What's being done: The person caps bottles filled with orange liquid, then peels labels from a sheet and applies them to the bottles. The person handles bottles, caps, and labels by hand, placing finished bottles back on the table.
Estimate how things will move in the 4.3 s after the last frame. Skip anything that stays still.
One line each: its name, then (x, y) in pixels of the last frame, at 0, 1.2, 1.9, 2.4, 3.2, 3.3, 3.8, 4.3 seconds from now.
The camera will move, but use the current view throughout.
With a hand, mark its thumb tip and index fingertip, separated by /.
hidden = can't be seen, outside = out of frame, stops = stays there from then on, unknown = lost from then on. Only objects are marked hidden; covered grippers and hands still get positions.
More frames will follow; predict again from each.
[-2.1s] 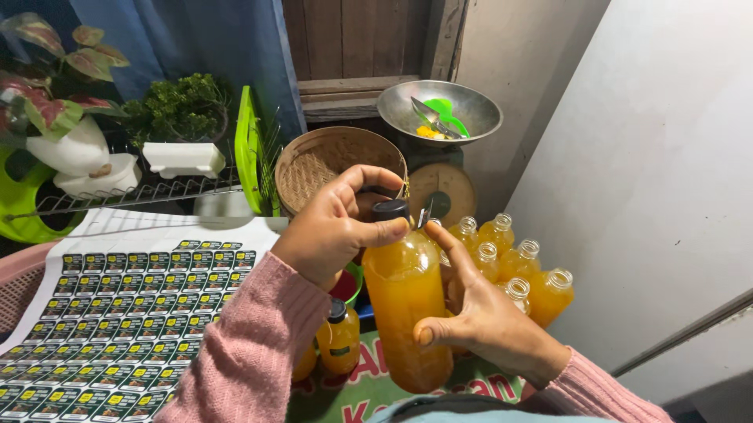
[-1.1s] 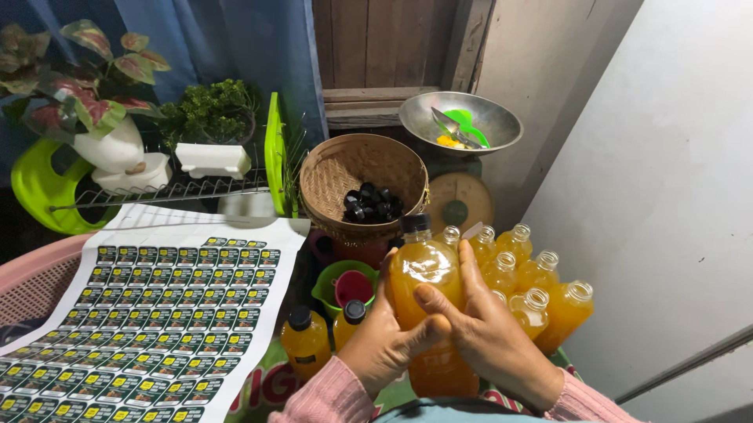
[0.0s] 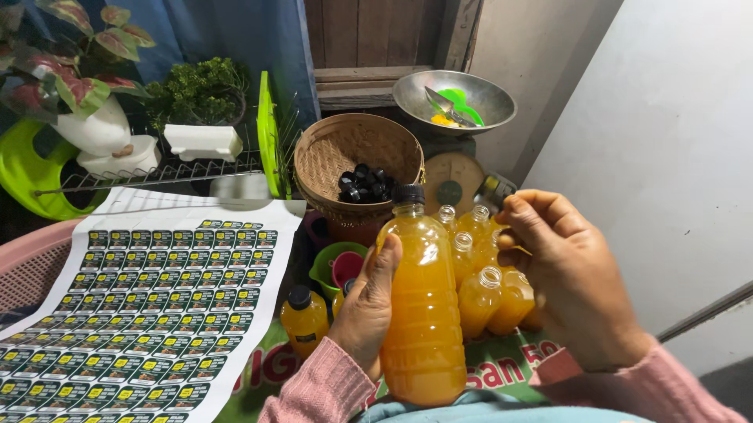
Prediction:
green and yellow label: (495, 190) (434, 265) stops
right hand: (522, 203)/(507, 202) (462, 252)/(469, 273) (459, 253)/(466, 271) (458, 252)/(464, 270) (459, 254)/(458, 269) stops

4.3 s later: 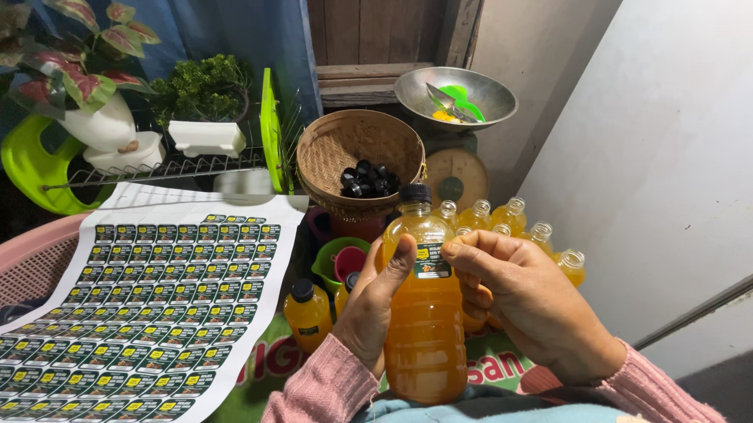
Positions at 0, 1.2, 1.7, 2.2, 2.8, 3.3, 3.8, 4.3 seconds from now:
left hand: (399, 238)/(419, 231) (408, 248)/(414, 233) (406, 246)/(412, 234) (383, 235)/(417, 228) (383, 235)/(416, 228) (402, 245)/(415, 233) (405, 243)/(415, 232) (411, 263)/(412, 238)
right hand: (458, 246)/(457, 266) (454, 249)/(454, 268) (464, 243)/(461, 259) (424, 247)/(445, 224) (419, 246)/(424, 229) (426, 247)/(410, 236) (443, 239)/(414, 228) (434, 246)/(410, 231)

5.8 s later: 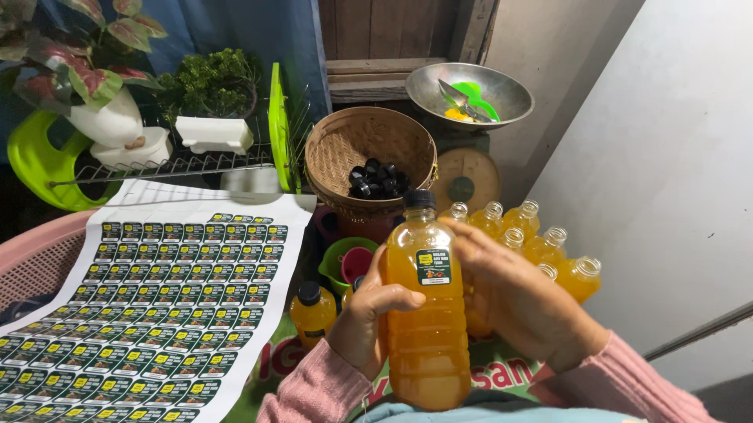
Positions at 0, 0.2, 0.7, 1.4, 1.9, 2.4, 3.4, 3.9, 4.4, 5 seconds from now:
capped bottle of orange liquid: (426, 305) (430, 307) (441, 308) (424, 280) (419, 307) (412, 312) (406, 314) stops
green and yellow label: (433, 267) (440, 269) (455, 275) (432, 293) (426, 318) (419, 323) (413, 324) stops
left hand: (411, 296)/(419, 240) (419, 299)/(423, 235) (430, 306)/(436, 236) (381, 293)/(386, 258) (374, 324)/(375, 279) (372, 332)/(377, 280) (371, 334)/(376, 283) (372, 339)/(376, 284) (376, 345)/(375, 286) (379, 338)/(379, 287)
right hand: (468, 249)/(433, 226) (462, 195)/(433, 197) (426, 203)/(425, 209) (422, 249)/(439, 229) (416, 284)/(430, 264) (412, 293)/(424, 274) (409, 308)/(415, 264) (413, 340)/(410, 278) (419, 343)/(412, 279) (426, 343)/(413, 281)

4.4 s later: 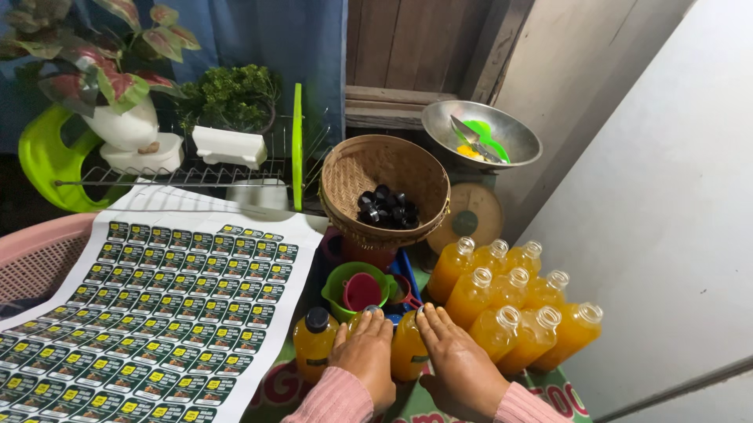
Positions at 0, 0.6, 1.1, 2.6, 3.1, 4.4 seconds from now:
left hand: (383, 379)/(384, 317) (386, 373)/(387, 318) (395, 369)/(388, 330) (406, 273)/(390, 204) (400, 286)/(390, 221) (397, 264)/(385, 259)
right hand: (425, 380)/(421, 312) (433, 381)/(422, 314) (439, 384)/(424, 321) (422, 291)/(444, 230) (425, 298)/(445, 246) (392, 236)/(408, 224)

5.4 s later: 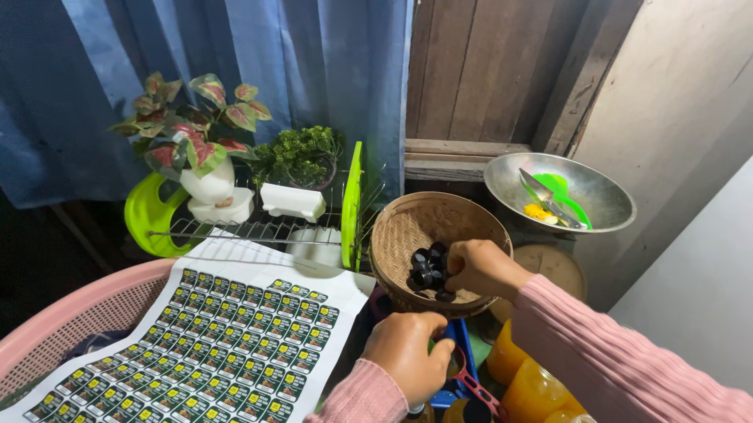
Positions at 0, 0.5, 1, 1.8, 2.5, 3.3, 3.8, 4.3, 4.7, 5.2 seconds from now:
black bottle cap: (452, 270) (456, 327) (466, 382) outside outside outside outside outside outside outside
left hand: (452, 344)/(443, 326) (444, 320)/(451, 325) (465, 363)/(465, 349) outside outside/(581, 402) outside outside outside outside outside
right hand: (450, 289)/(456, 273) (468, 316)/(449, 311) (455, 410)/(453, 359) outside outside outside outside outside outside outside

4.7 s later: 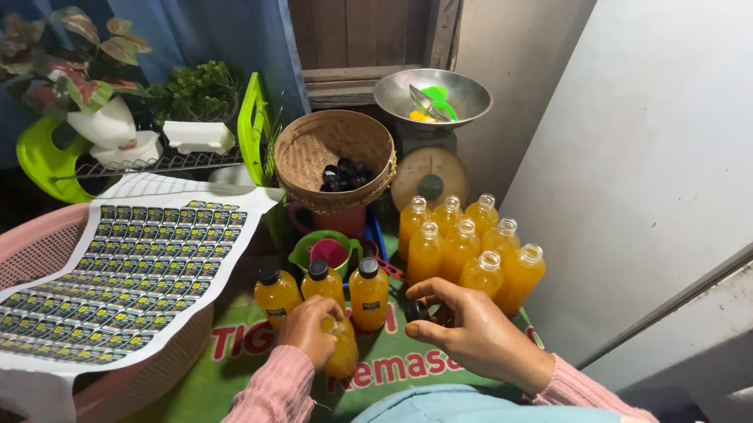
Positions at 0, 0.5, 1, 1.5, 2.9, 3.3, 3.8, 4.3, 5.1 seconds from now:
bottle of orange liquid: (338, 347) (340, 351) (344, 348) (342, 351) (350, 284) (326, 284) (304, 283) (325, 295) (329, 302)
black bottle cap: (415, 311) (379, 322) (373, 317) (345, 311) hidden hidden (373, 198) (332, 165) (340, 186)
left hand: (324, 337)/(338, 321) (345, 335)/(350, 315) (357, 332)/(342, 312) (345, 348)/(345, 315) (373, 286)/(320, 237) (295, 286)/(342, 213) (296, 250)/(340, 211) (302, 244)/(359, 226) (308, 250)/(362, 232)
right hand: (409, 328)/(409, 294) (369, 337)/(376, 311) (364, 332)/(373, 305) (341, 328)/(342, 303) (356, 273)/(332, 281) (336, 277)/(313, 293) (386, 190)/(370, 183) (352, 159)/(328, 146) (359, 187)/(338, 168)

